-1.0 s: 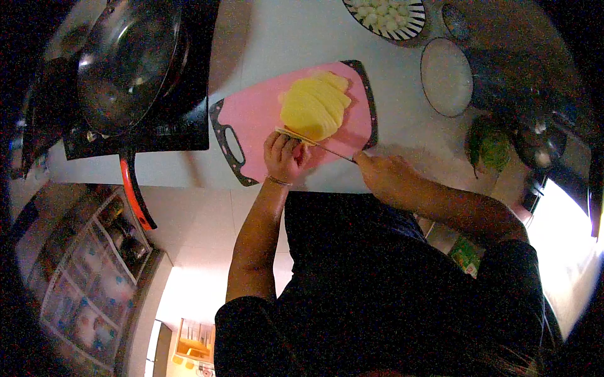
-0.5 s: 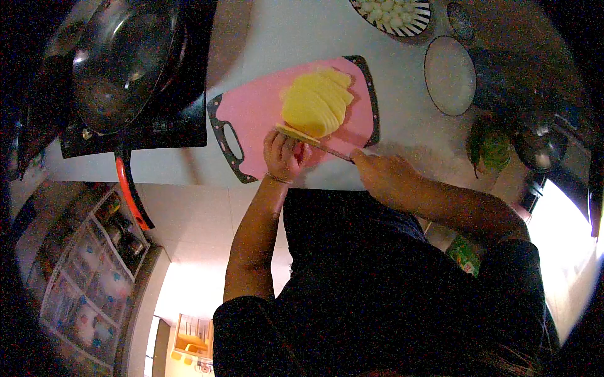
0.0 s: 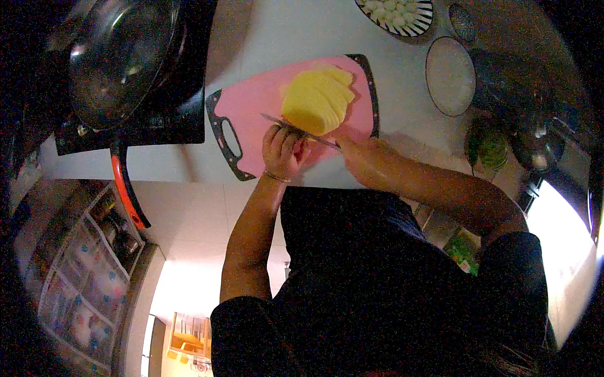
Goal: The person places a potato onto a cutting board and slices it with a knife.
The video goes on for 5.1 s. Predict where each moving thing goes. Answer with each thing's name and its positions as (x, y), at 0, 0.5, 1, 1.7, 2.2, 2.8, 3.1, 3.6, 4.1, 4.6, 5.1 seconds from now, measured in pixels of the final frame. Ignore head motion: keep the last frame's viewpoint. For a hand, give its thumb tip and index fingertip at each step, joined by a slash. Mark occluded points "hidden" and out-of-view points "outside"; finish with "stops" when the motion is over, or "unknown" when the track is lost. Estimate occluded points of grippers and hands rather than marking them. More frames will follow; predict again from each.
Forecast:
kitchen knife: (307, 135) (293, 128) (281, 118) (322, 144) (320, 144) (307, 139) (298, 132) (283, 124) (288, 121) (322, 141) (301, 133)
right hand: (347, 158)/(338, 142) (327, 150)/(322, 143) (316, 140)/(317, 129) (365, 169)/(358, 157) (367, 172)/(360, 160) (352, 165)/(344, 150) (341, 160)/(331, 145) (318, 150)/(317, 141) (325, 147)/(325, 136) (360, 167)/(361, 157) (339, 158)/(334, 149)

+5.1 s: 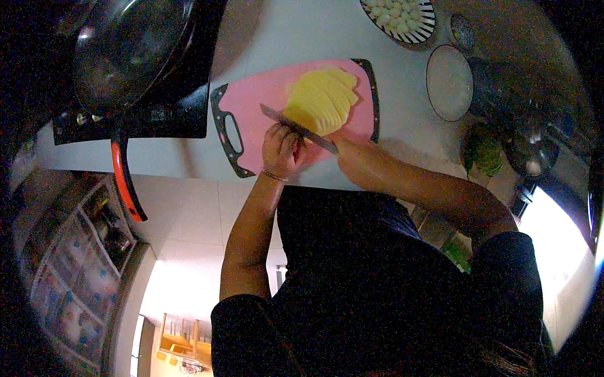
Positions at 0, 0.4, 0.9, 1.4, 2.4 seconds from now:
kitchen knife: (303, 131) (295, 124) (300, 128) (310, 140) (284, 124)
right hand: (339, 156)/(335, 148) (330, 154)/(330, 142) (341, 152)/(340, 145) (348, 168)/(348, 163) (314, 149)/(316, 138)

